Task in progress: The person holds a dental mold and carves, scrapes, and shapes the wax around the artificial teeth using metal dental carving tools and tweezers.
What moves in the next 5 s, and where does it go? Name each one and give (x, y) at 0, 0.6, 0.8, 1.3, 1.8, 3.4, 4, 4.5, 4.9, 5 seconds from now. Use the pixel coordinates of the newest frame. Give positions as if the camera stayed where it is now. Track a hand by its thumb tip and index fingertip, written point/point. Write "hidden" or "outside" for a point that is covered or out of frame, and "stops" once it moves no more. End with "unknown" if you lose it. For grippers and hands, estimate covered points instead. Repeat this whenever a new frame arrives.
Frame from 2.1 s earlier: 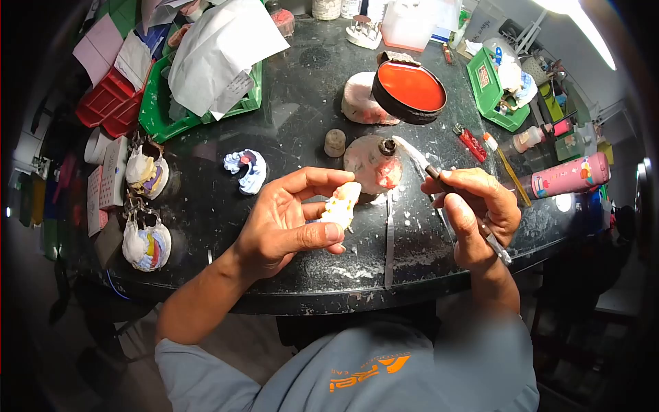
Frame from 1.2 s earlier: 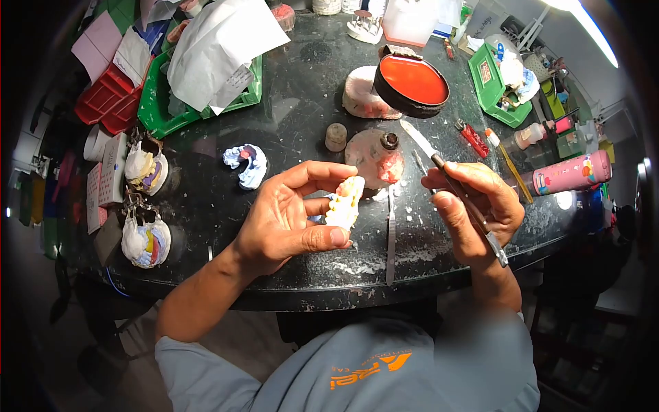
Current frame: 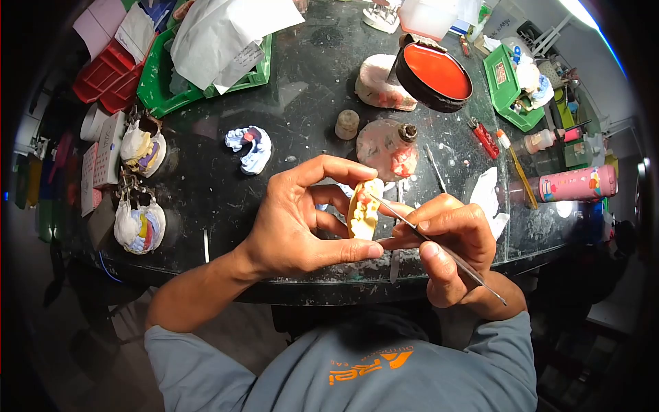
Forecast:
wax knife with wooden handle: (437, 247) (435, 249) (434, 250) (434, 249) (433, 254) (431, 261) (466, 205) (437, 259) stops
right hand: (427, 244)/(425, 227) (423, 246)/(422, 229) (421, 247)/(420, 230) (422, 246)/(421, 229) (421, 249)/(420, 232) (421, 258)/(413, 243) (442, 191)/(454, 169) (418, 248)/(417, 234) (411, 249)/(411, 235) (411, 249)/(410, 235)

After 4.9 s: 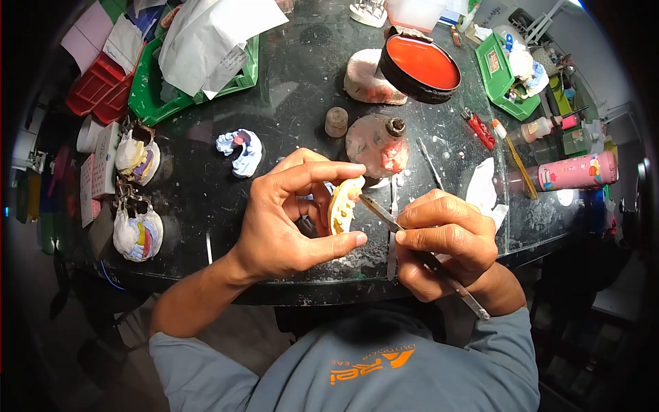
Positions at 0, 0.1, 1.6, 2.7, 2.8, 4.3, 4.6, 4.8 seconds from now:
yellow dental mold with teeth: (344, 206) (344, 206) (356, 198) (349, 207) (349, 207) (354, 197) stops
wax knife with wooden handle: (425, 255) (425, 256) (438, 237) (440, 246) (440, 246) (457, 211) (453, 214) (449, 227)
left hand: (359, 242)/(363, 172) (360, 240)/(363, 172) (357, 226)/(357, 165) (357, 247)/(365, 175) (357, 247)/(365, 175) (354, 222)/(359, 163) (337, 205)/(360, 166) (351, 218)/(361, 165)
right hand: (404, 246)/(401, 232) (404, 246)/(401, 232) (416, 224)/(423, 214) (411, 232)/(420, 227) (410, 232)/(420, 227) (430, 197)/(442, 180) (423, 204)/(437, 180) (423, 218)/(434, 203)

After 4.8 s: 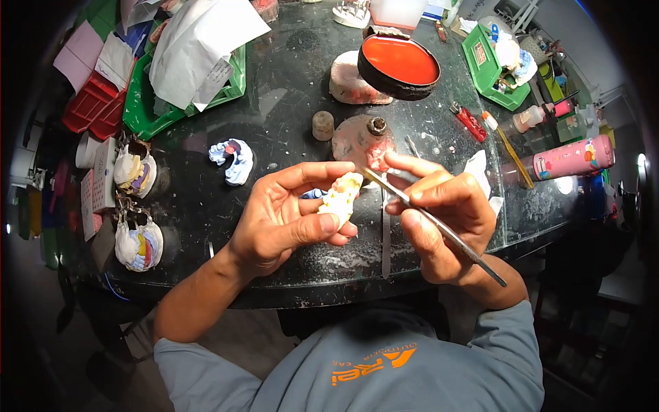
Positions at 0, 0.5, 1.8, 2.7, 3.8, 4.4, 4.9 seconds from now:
yellow dental mold with teeth: (340, 200) (342, 207) (338, 211) (336, 214) (332, 205) (334, 209) (335, 213)
wax knife with wooden handle: (435, 222) (426, 241) (429, 245) (433, 247) (450, 185) (440, 238) (438, 239)
left hand: (334, 219)/(346, 167) (349, 243)/(351, 173) (352, 252)/(354, 179) (349, 256)/(355, 184) (347, 244)/(346, 175) (352, 245)/(352, 178) (349, 251)/(354, 183)
right hand: (409, 215)/(418, 199) (399, 230)/(409, 224) (402, 235)/(412, 231) (402, 235)/(412, 234) (422, 175)/(432, 156) (411, 228)/(417, 226) (403, 226)/(411, 224)

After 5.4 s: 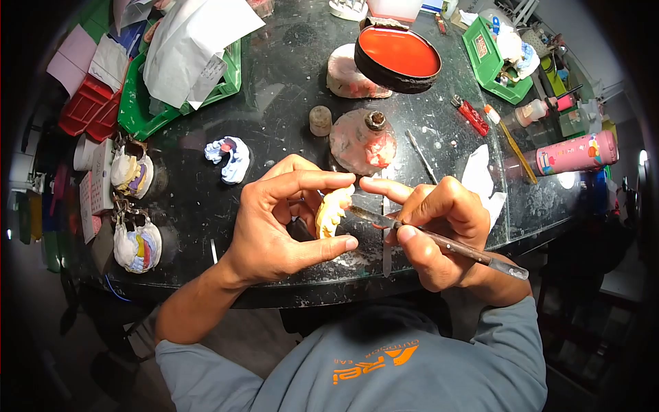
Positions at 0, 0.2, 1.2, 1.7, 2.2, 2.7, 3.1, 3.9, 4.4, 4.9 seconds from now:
yellow dental mold with teeth: (332, 212) (331, 212) (333, 203) (325, 201) (292, 212) (299, 231) (312, 226) stops
wax knife with wooden handle: (439, 240) (438, 241) (432, 227) (446, 190) (406, 233) (386, 255) (404, 252) (401, 258) (410, 248) (418, 238)
left hand: (346, 250)/(351, 180) (348, 249)/(351, 180) (299, 175)/(346, 178) (273, 150)/(317, 189) (260, 141)/(311, 201) (291, 183)/(307, 216) (309, 181)/(321, 199) (305, 183)/(324, 197) (311, 184)/(319, 197) (303, 181)/(321, 196)
right hand: (403, 227)/(409, 224) (401, 228)/(409, 227) (402, 219)/(412, 202) (415, 182)/(427, 155) (385, 234)/(393, 217) (365, 254)/(366, 242) (374, 245)/(378, 236) (370, 250)/(375, 243) unknown

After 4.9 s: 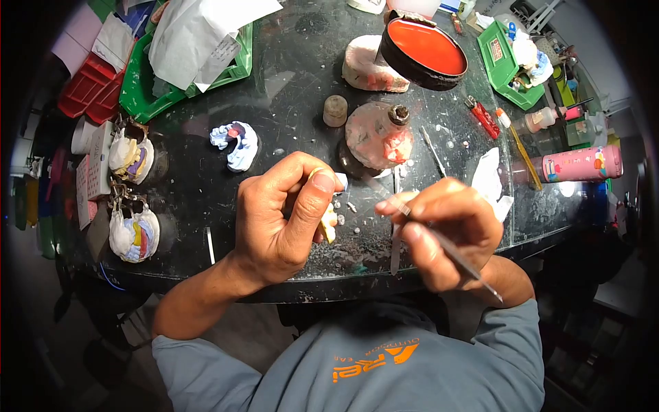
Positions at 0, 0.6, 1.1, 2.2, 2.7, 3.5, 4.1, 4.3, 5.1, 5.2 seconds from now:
yellow dental mold with teeth: (327, 216) (341, 190) (354, 195) (358, 207) (357, 207) (354, 205) (353, 205) (356, 207) stops
wax knife with wooden handle: (438, 238) (455, 225) (453, 237) (444, 248) (444, 248) (443, 247) (451, 237) (459, 239) (453, 245) (452, 244)
left hand: (324, 172)/(338, 189) (337, 174)/(344, 167) (364, 220)/(336, 188) (369, 244)/(347, 202) unknown
right hand: (409, 225)/(417, 211) (420, 212)/(437, 199) (417, 218)/(433, 213) (414, 233)/(433, 225) (414, 232)/(434, 224) (410, 228)/(428, 228) (415, 219)/(429, 216) (424, 217)/(435, 216) (419, 222)/(431, 223) (419, 223)/(430, 223)

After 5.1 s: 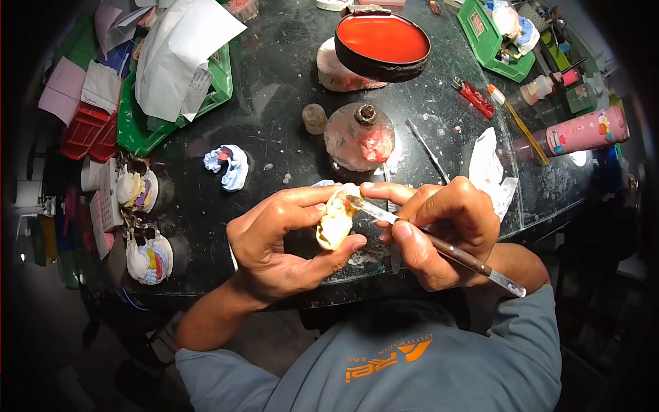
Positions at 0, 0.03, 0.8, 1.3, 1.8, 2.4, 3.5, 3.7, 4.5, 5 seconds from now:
yellow dental mold with teeth: (336, 217) (336, 217) (340, 214) (339, 212) (339, 213) (312, 185) (306, 175) (298, 173) (296, 171) (295, 165)
wax knife with wooden handle: (437, 243) (436, 243) (444, 250) (448, 246) (449, 246) (489, 194) (449, 178) (450, 178) (440, 163) (440, 163)
left hand: (356, 246)/(323, 212) (356, 246)/(324, 212) (356, 237)/(333, 217) (349, 233)/(333, 214) (348, 233)/(332, 213) (309, 196)/(295, 181) (296, 179)/(296, 169) (275, 168)/(294, 144) (279, 163)/(289, 140) (281, 163)/(288, 138)
right hand: (398, 223)/(411, 222) (397, 224)/(410, 223) (413, 232)/(425, 228) (411, 229)/(420, 224) (410, 229)/(421, 226) (444, 158)/(450, 146) (432, 154)/(429, 141) (434, 152)/(426, 139) (423, 208)/(403, 202) (406, 232)/(399, 222)

